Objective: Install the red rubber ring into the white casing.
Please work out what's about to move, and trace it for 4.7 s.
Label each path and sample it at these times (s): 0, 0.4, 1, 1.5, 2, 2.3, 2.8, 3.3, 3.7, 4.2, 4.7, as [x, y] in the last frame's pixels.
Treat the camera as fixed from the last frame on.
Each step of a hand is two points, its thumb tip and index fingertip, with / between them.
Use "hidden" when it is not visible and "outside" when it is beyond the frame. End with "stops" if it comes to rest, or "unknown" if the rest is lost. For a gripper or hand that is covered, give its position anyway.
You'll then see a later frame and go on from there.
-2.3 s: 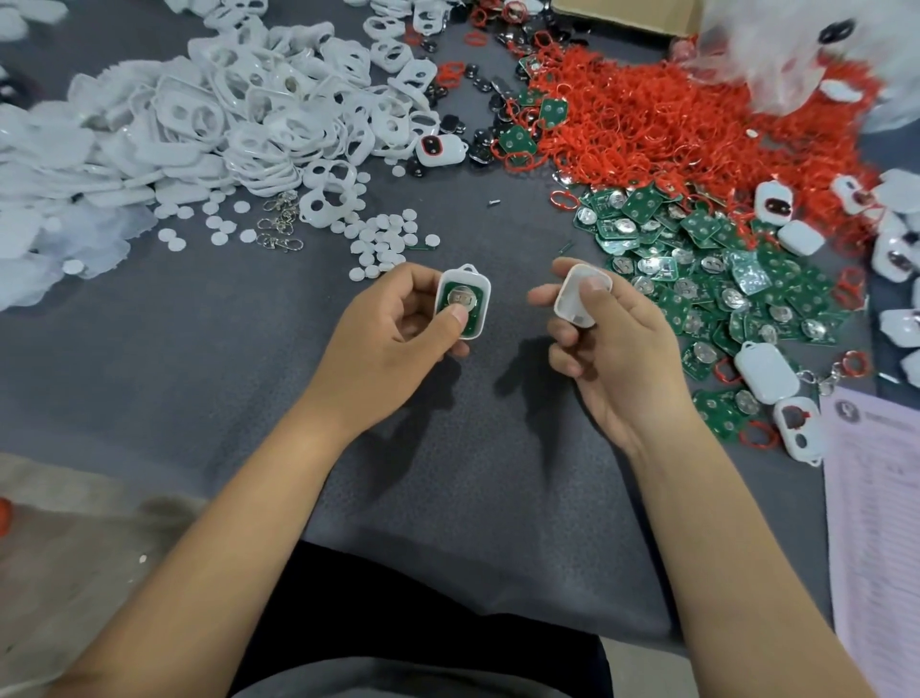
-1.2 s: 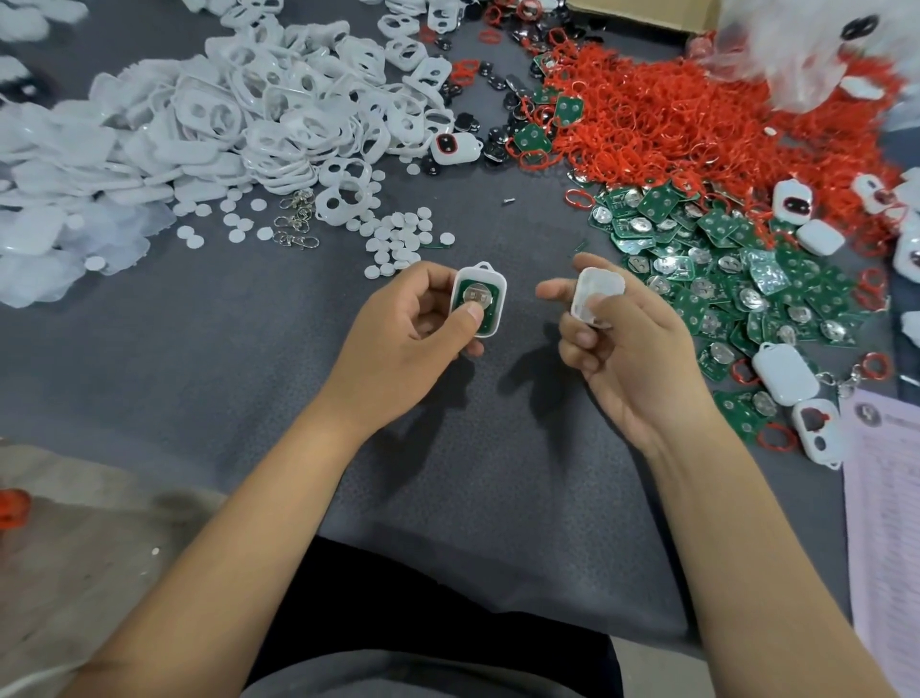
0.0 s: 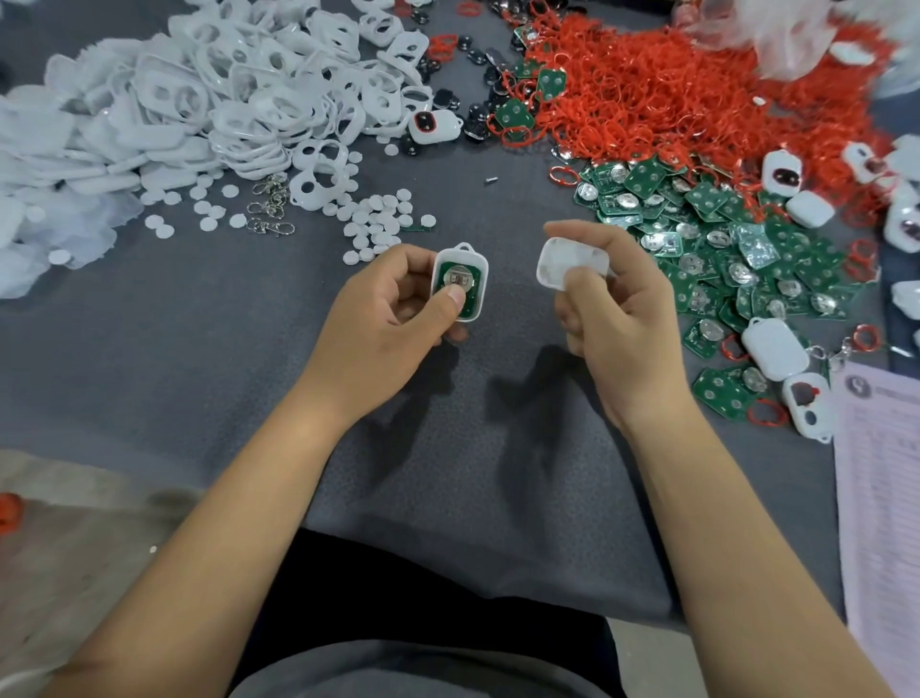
white casing with circuit board and black face: [459, 282] [459, 284] [458, 283] [470, 278] [507, 272] [515, 268] [513, 261] [512, 267] [500, 276] [508, 278] [511, 288]
white back cover: [572, 265] [602, 256] [570, 266] [566, 264] [596, 243] [569, 230] [522, 259] [515, 265] [503, 273] [511, 275] [513, 286]
left hand: [451, 291]/[456, 276] [452, 290]/[457, 277] [450, 292]/[453, 279] [464, 279]/[473, 257] [503, 276]/[510, 268] [495, 265]/[516, 260] [481, 277]/[508, 257] [484, 262]/[501, 276] [479, 257]/[498, 258] [497, 265]/[508, 261] [498, 278]/[503, 275]
right hand: [577, 285]/[551, 243] [594, 239]/[576, 244] [566, 297]/[534, 244] [566, 250]/[533, 240] [608, 239]/[578, 194] [578, 247]/[569, 227] [508, 276]/[539, 256] [503, 287]/[529, 263] [500, 301]/[515, 258] [522, 274]/[516, 276] [534, 276]/[523, 280]

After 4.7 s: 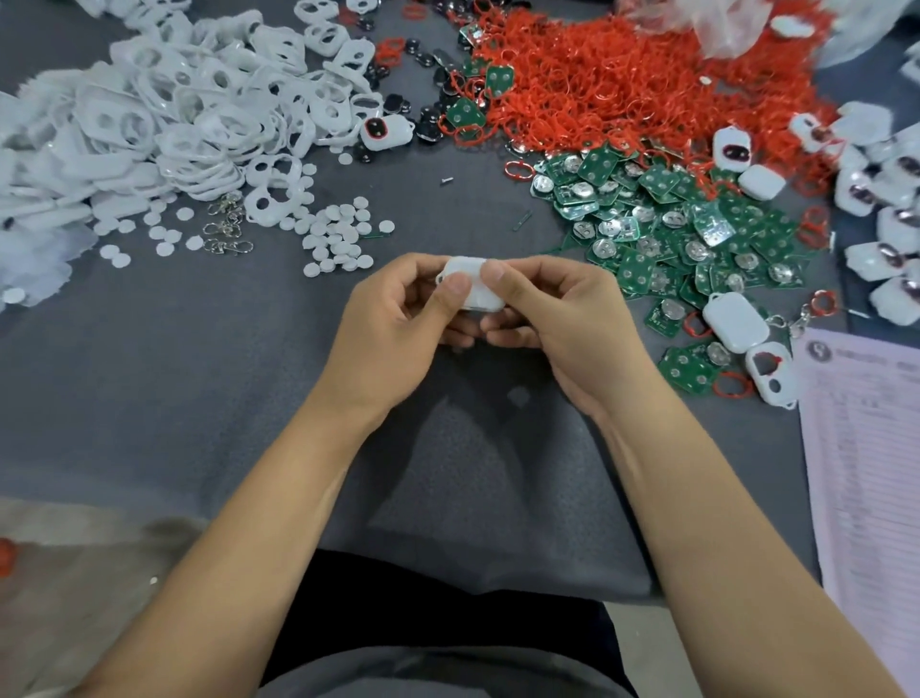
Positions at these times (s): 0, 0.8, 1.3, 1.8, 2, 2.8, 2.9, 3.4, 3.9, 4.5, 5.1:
white casing with circuit board and black face: [471, 286] [469, 278] [462, 270] [461, 268] [463, 266] [471, 273] [473, 277] [474, 292] [459, 286] [472, 268] [542, 279]
white back cover: [473, 284] [471, 275] [463, 267] [460, 264] [462, 263] hidden hidden hidden hidden hidden hidden
left hand: [457, 277]/[463, 273] [438, 263]/[467, 256] [447, 267]/[456, 259] [464, 299]/[469, 296] [466, 294]/[473, 282] [453, 274]/[447, 273] [458, 280]/[456, 266] [458, 283]/[465, 278] [443, 280]/[446, 276] [446, 270]/[451, 256] [517, 281]/[526, 265]
right hand: [492, 272]/[482, 277] [488, 267]/[478, 264] [479, 273]/[470, 246] [478, 268]/[491, 238] [478, 270]/[483, 250] [493, 261]/[482, 246] [493, 261]/[479, 248] [491, 280]/[469, 270] [484, 279]/[467, 266] [471, 293]/[454, 278] [538, 295]/[512, 269]

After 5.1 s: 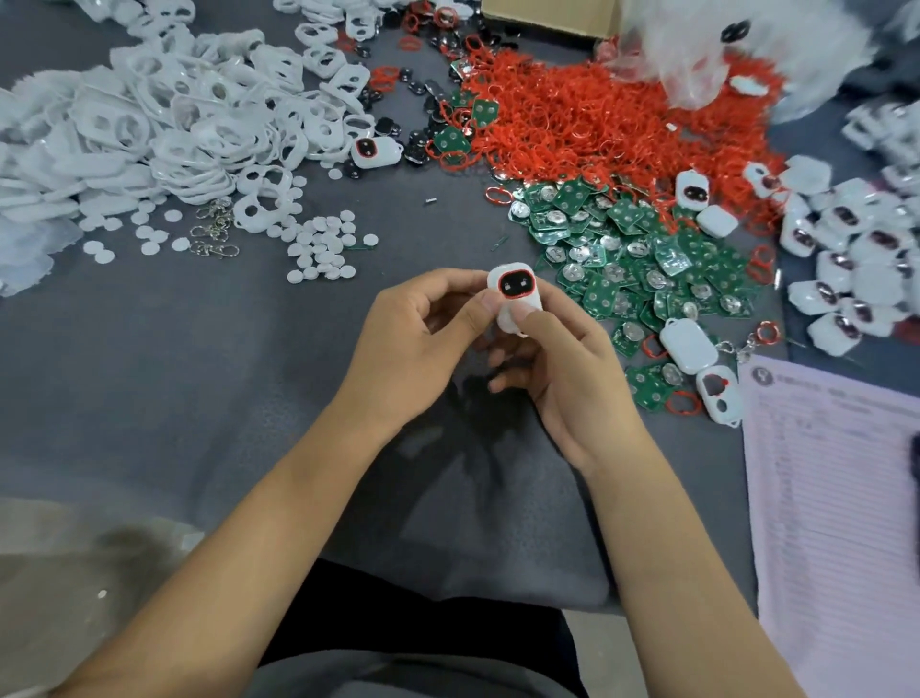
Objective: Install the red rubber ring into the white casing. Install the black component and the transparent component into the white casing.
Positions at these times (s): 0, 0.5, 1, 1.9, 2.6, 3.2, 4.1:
white casing with circuit board and black face: [515, 296] [659, 400] hidden hidden hidden hidden hidden
left hand: [492, 296]/[500, 283] [633, 350]/[650, 379] [638, 355]/[622, 390] [178, 266]/[179, 285] [94, 202]/[85, 172] outside outside
right hand: [510, 310]/[487, 286] [670, 401]/[664, 406] [639, 359]/[630, 350] [187, 230]/[185, 232] [156, 144]/[176, 149] [75, 166]/[92, 172] [3, 230]/outside

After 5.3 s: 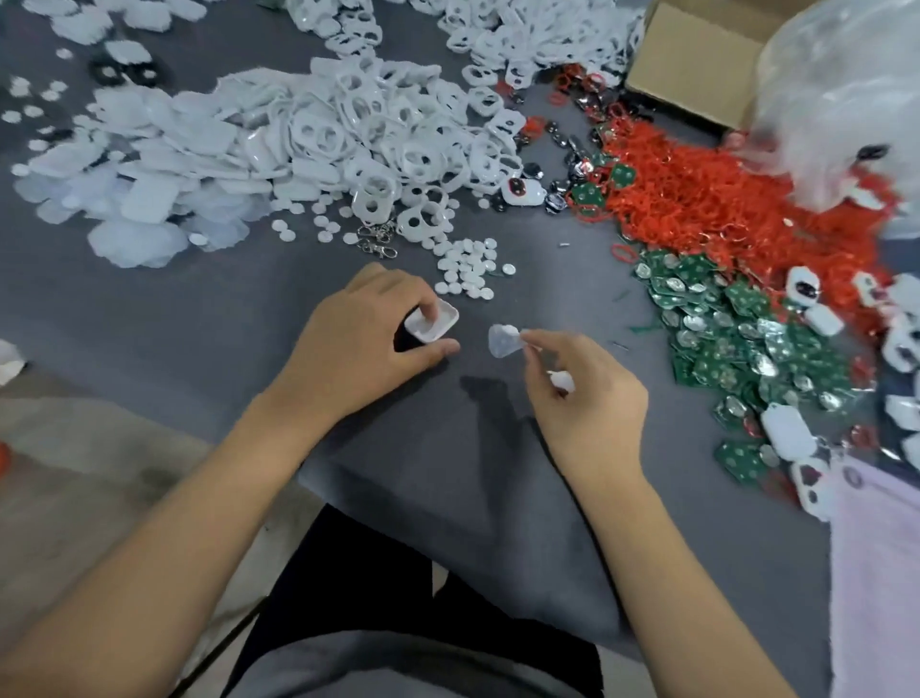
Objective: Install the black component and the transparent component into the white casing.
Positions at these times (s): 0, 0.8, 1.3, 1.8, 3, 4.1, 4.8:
white back cover: [431, 321] [544, 381] [535, 362] [527, 375] [536, 405] stops
white front casing with holes: [561, 381] [641, 461] [634, 462] [673, 452] [632, 458] stops
transparent plastic insert: [505, 340] [592, 411] [588, 412] [603, 402] stops
left hand: [454, 342]/[424, 320] [601, 400]/[604, 391] [562, 419]/[561, 400] [546, 396]/[519, 365] [596, 268]/[596, 273] [591, 215]/[584, 199] [559, 183]/[562, 165]
right hand: [543, 349]/[531, 335] [631, 427]/[620, 406] [618, 432]/[617, 415] [664, 417]/[654, 413] [666, 299]/[660, 309] [638, 229]/[646, 209] [633, 220]/[627, 215]

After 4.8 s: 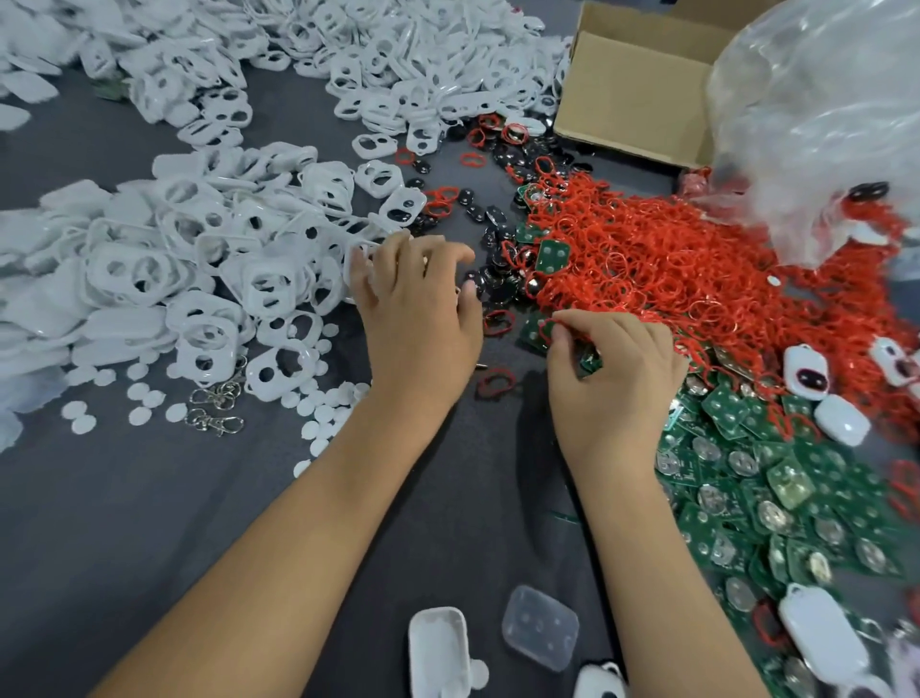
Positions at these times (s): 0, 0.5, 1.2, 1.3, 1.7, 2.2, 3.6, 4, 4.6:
white front casing with holes: [599, 684] [599, 684] [599, 684] [599, 684] [599, 684] [599, 684] [599, 684] [599, 684] [615, 652]
red rubber ring: [548, 330] [521, 340] hidden hidden hidden hidden [550, 543] [583, 545] [645, 521]
green circuit board: [536, 335] [536, 336] [535, 337] [536, 338] [536, 340] [534, 337] [562, 607] [568, 600] [568, 600]
black oval component: hidden hidden hidden hidden hidden [480, 297] [470, 554] [478, 606] [477, 595]
left hand: [464, 284]/[466, 259] [488, 317]/[472, 306] [488, 312]/[480, 295] [487, 310]/[473, 275] [486, 298]/[461, 234] [492, 299]/[478, 279] [471, 559]/[484, 530] [492, 651]/[486, 598] outside/[596, 695]
right hand: [564, 327]/[556, 318] [537, 348]/[531, 337] [534, 352]/[535, 316] [535, 353]/[536, 316] [534, 353]/[534, 318] [535, 354]/[532, 322] [559, 560]/[560, 557] [567, 557]/[598, 561] [626, 530]/[647, 509]

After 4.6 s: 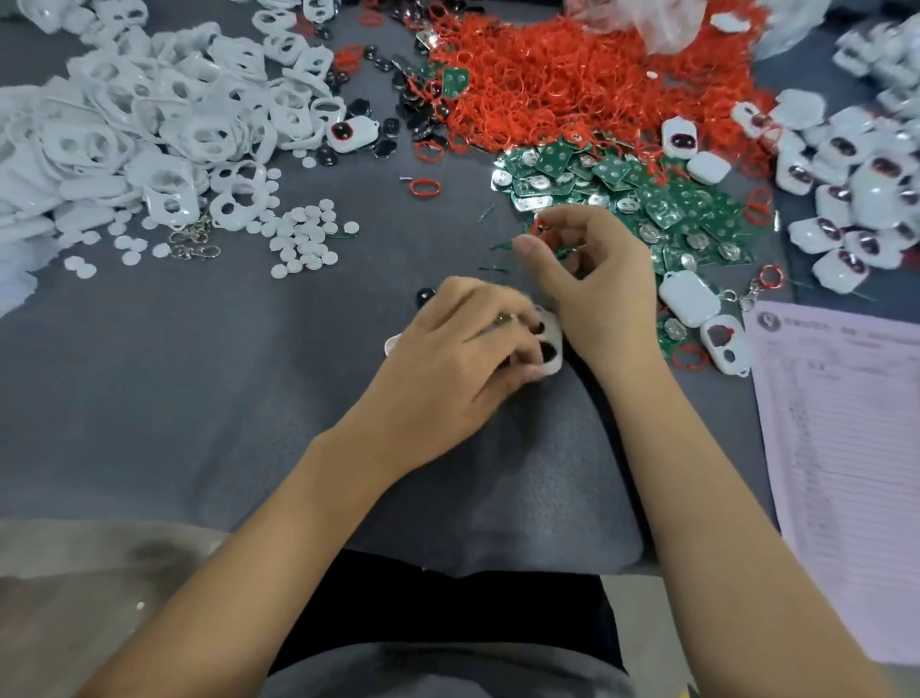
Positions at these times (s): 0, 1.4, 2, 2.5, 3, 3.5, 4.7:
white front casing with holes: [543, 343] [481, 226] [484, 235] [484, 236] [481, 245] [483, 250] [474, 260]
red rubber ring: [540, 227] [496, 228] [490, 227] [488, 227] [491, 230] [492, 234] [481, 247]
left hand: [535, 356]/[524, 348] [473, 217]/[475, 195] [464, 220]/[485, 214] [456, 218]/[482, 215] [466, 226]/[486, 220] [479, 239]/[496, 230] [488, 262]/[493, 233]
right hand: [528, 237]/[541, 220] [494, 251]/[505, 214] [507, 239]/[510, 216] [506, 245]/[507, 219] [503, 252]/[502, 222] [499, 248]/[503, 224] [494, 246]/[488, 272]

